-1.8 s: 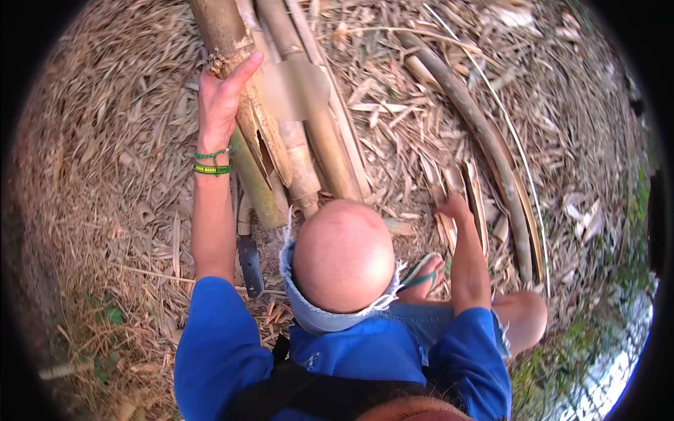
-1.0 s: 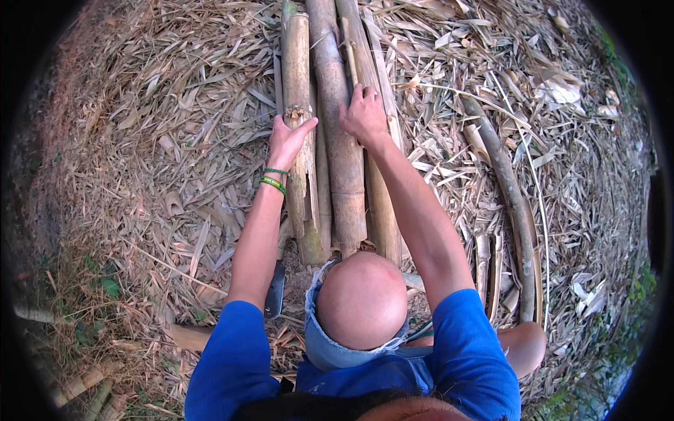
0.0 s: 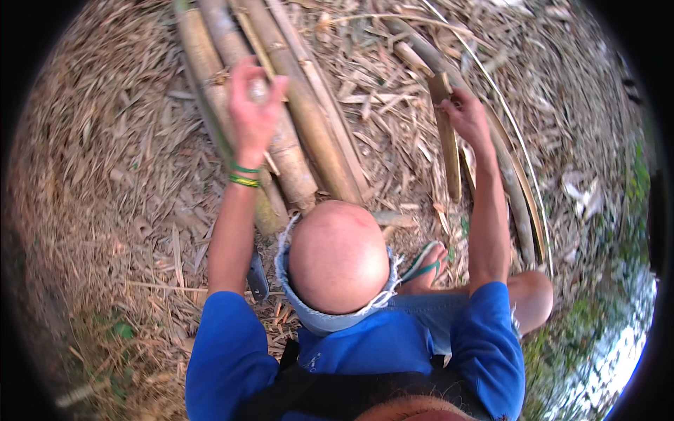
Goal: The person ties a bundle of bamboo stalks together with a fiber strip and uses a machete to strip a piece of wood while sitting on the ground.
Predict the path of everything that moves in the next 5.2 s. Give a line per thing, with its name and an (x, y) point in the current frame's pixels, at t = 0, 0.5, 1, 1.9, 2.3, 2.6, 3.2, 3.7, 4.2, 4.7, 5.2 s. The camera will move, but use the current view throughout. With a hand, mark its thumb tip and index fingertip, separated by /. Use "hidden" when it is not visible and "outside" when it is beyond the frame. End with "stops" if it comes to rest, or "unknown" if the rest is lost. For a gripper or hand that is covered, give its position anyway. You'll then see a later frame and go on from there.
short split bamboo piece: (447, 132) (216, 51) (239, 55) (213, 54) (208, 59) (214, 50) (216, 45) (223, 63) stops
wide split bamboo piece: (468, 179) (471, 193) (473, 202) (342, 88) (249, 82) (257, 76) (256, 71) (271, 65) stops
long greenish bamboo slat: (527, 200) (527, 200) (527, 200) (527, 200) (527, 200) (527, 200) (527, 200) (527, 200) (520, 177) (539, 138) hidden
left hand: (284, 82)/(250, 61) (251, 42)/(217, 48) (255, 50)/(218, 37) (299, 65)/(287, 43) (226, 63)/(196, 61) (236, 83)/(209, 67) (255, 73)/(234, 55) (266, 80)/(247, 50) (259, 71)/(247, 51) (279, 66)/(256, 42) unknown
right hand: (441, 103)/(444, 93) (380, 49)/(384, 42) (468, 198)/(480, 191) outside (249, 125)/(282, 73) (256, 124)/(282, 68) (261, 112)/(267, 67) (366, 66)/(374, 48) (506, 150)/(511, 147) (524, 127)/(534, 125) unknown

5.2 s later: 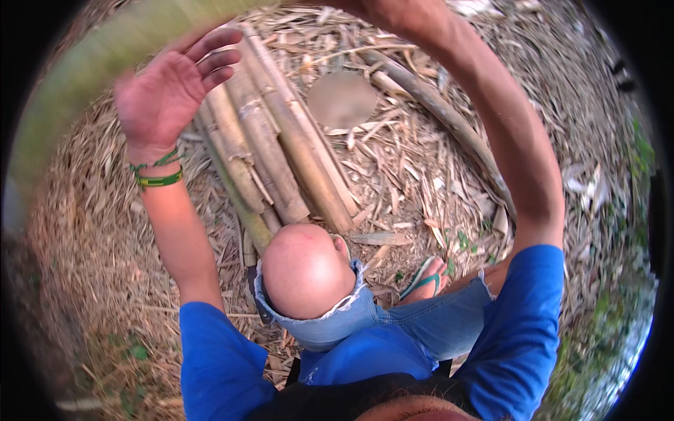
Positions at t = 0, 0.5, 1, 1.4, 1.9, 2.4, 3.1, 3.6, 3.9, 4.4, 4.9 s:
long greenish bamboo slat: (200, 13) (192, 157) (192, 144) (191, 139) (170, 156) (126, 110) stops
pale fiber tying strip: (353, 49) (353, 49) (353, 49) (353, 49) (353, 49) (357, 59) (226, 158) (239, 175) (223, 166) (258, 88) (268, 94)
left hand: (113, 62)/(210, 34) (250, 168)/(226, 136) (280, 185)/(246, 165) (284, 188)/(248, 164) (237, 197)/(215, 191) (176, 182)/(187, 180) (178, 172)/(184, 169) (182, 196)/(192, 188) (174, 162)/(180, 159) (196, 113)/(199, 116) (213, 107)/(213, 102)
right hand: (296, 0)/outside (259, 125)/(236, 101) (249, 163)/(259, 126) (253, 161)/(264, 134) (255, 143)/(269, 119) (329, 68)/(325, 54) (331, 65)/(340, 65) (353, 73)/(357, 70) (314, 33)/(323, 24) (220, 80)/(224, 78) (216, 91)/(218, 91)

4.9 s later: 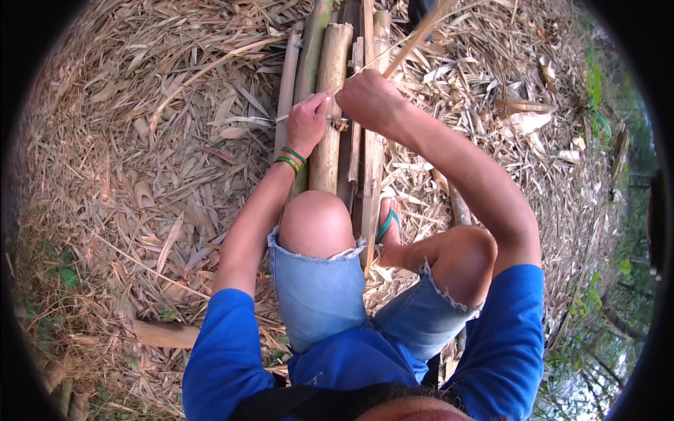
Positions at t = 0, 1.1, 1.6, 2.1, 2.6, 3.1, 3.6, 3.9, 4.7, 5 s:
pale fiber tying strip: (335, 93) (335, 106) (338, 106) (339, 105) (350, 110) (315, 107) (326, 109) (338, 107) (342, 109) (357, 94)
left hand: (327, 100)/(328, 93) (324, 100)/(329, 88) (321, 102)/(321, 98) (331, 82)/(316, 89) (365, 91)/(349, 93) (319, 54)/(326, 55) (336, 104)/(323, 97) (332, 103)/(330, 100) (337, 94)/(330, 92) (355, 93)/(352, 95)
right hand: (360, 103)/(360, 103) (347, 90)/(359, 89) (359, 101)/(368, 104) (360, 123)/(362, 124) (323, 128)/(324, 126) (327, 106)/(330, 106) (315, 92)/(320, 91) (361, 90)/(358, 82) (373, 136)/(368, 131) (333, 122)/(339, 121)

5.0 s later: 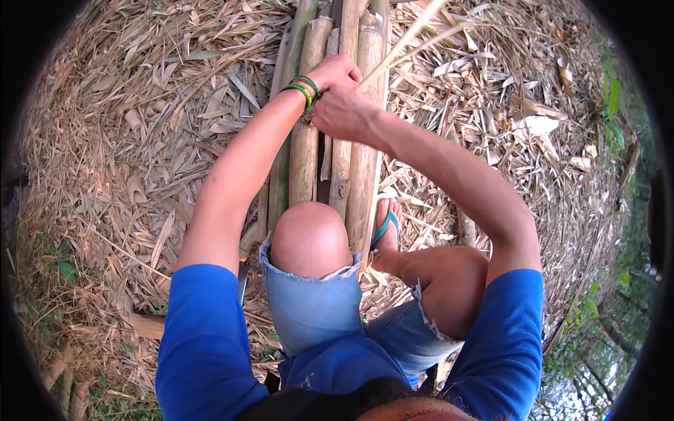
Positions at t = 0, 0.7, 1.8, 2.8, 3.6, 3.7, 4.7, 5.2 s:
pale fiber tying strip: (358, 89) (341, 108) (344, 98) (350, 105) (355, 105) (356, 105) (347, 95) (340, 89)
left hand: (356, 88)/(352, 89) (336, 94)/(338, 94) (353, 111)/(340, 91) (352, 105)/(344, 99) (346, 105)/(349, 99) (345, 105)/(349, 99) (342, 89)/(345, 82) (333, 80)/(336, 84)
right hand: (329, 121)/(336, 120) (327, 86)/(302, 70) (338, 89)/(349, 102) (334, 86)/(377, 84) (375, 100)/(363, 100) (380, 99)/(365, 99) (363, 57)/(356, 65) (368, 37)/(353, 55)

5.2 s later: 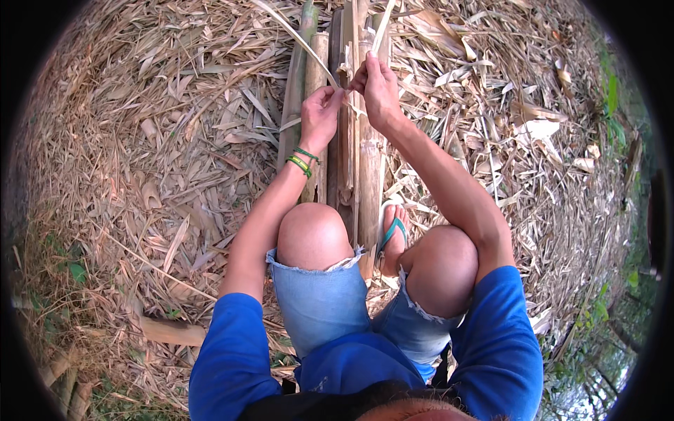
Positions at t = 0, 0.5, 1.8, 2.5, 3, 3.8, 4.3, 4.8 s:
pale fiber tying strip: (348, 100) (336, 98) (331, 115) (336, 116) (337, 115) (400, 105) (318, 114) (330, 110)
left hand: (341, 92)/(344, 96) (311, 79)/(320, 81) (293, 84)/(296, 99) (316, 66)/(316, 81) (350, 65)/(341, 78) (384, 107)/(380, 106) (383, 96)/(374, 87) (353, 133)/(351, 106)
right hand: (371, 51)/(359, 69) (359, 38)/(361, 57) (381, 67)/(388, 83) (382, 110)/(385, 129) (327, 149)/(338, 161) (275, 91)/(273, 96) (293, 78)/(302, 75) (296, 70)/(306, 71)

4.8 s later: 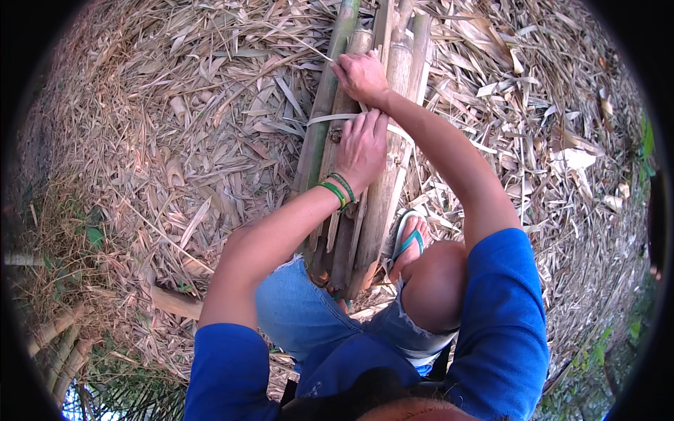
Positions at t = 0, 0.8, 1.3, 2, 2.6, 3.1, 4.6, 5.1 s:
pale fiber tying strip: (363, 114) (367, 117) (377, 121) (351, 112) (373, 120) (374, 118) (337, 116) (373, 112)
left hand: (384, 141)/(386, 114) (348, 101)/(352, 120) (384, 89)/(379, 104) (360, 116)/(363, 118) (365, 124)/(370, 137) (370, 103)/(364, 100) (327, 116)/(326, 109) (378, 115)/(365, 108)
right hand: (332, 66)/(343, 68) (416, 116)/(418, 122) (375, 169)/(382, 163) (335, 106)/(342, 102) (379, 102)/(393, 102) (398, 136)/(400, 130) (356, 123)/(367, 127) (371, 97)/(385, 96)

